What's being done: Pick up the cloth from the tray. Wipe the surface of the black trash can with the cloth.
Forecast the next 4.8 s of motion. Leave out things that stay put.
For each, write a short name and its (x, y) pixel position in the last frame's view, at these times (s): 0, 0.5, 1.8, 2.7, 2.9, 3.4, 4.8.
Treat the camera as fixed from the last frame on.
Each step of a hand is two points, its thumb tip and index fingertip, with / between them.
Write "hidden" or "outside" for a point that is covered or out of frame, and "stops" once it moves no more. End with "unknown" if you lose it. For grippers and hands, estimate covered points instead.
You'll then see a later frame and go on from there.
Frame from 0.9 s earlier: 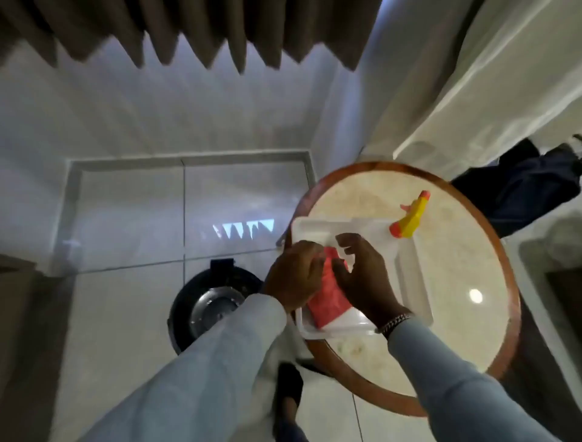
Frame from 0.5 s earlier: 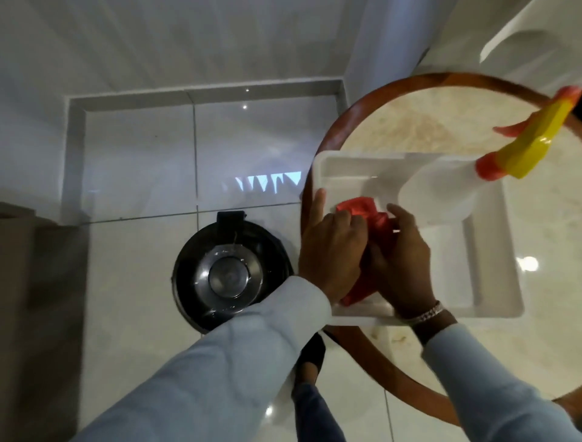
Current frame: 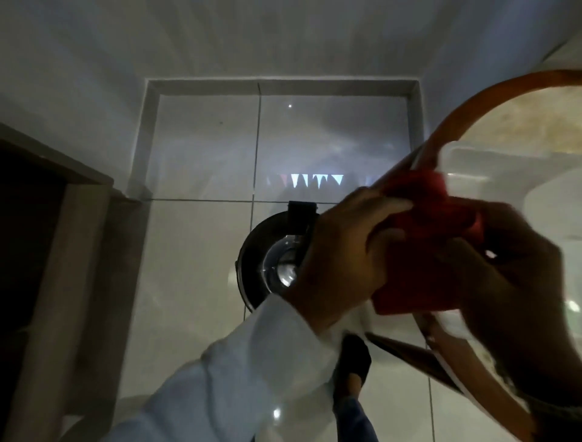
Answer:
red cloth: (424, 246) (297, 278) (303, 238) (334, 272) (320, 247) (304, 265) (281, 273)
left hand: (392, 224)/(397, 201) (261, 260)/(261, 236) (271, 271)/(276, 234) (275, 274)/(280, 234) (275, 273)/(280, 234) (275, 271)/(280, 234) (326, 226)/(335, 201)
right hand: (439, 237)/(432, 206) (316, 267)/(307, 254) (286, 246)/(297, 226) (323, 266)/(348, 259) (320, 239)/(327, 225) (301, 275)/(301, 255) (262, 276)/(265, 264)

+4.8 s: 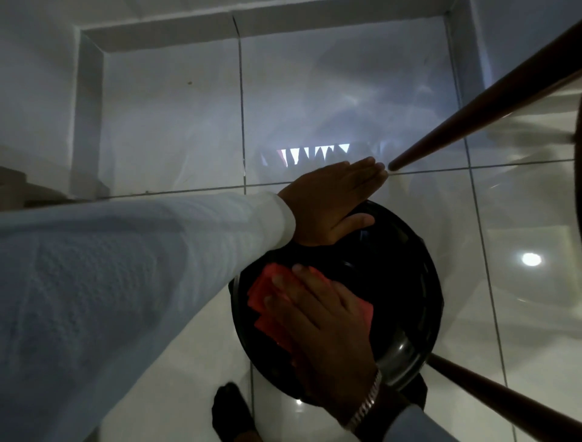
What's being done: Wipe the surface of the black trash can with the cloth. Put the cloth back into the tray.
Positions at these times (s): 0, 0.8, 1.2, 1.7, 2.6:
red cloth: (300, 305) (303, 319) (271, 311) (359, 376) hidden
left hand: (369, 215)/(380, 169) (369, 220)/(381, 177) (369, 221)/(379, 180) (368, 225)/(386, 182) unknown
right hand: (267, 320)/(270, 296) (273, 329)/(281, 303) (233, 318)/(222, 307) (368, 399)/(349, 379) unknown

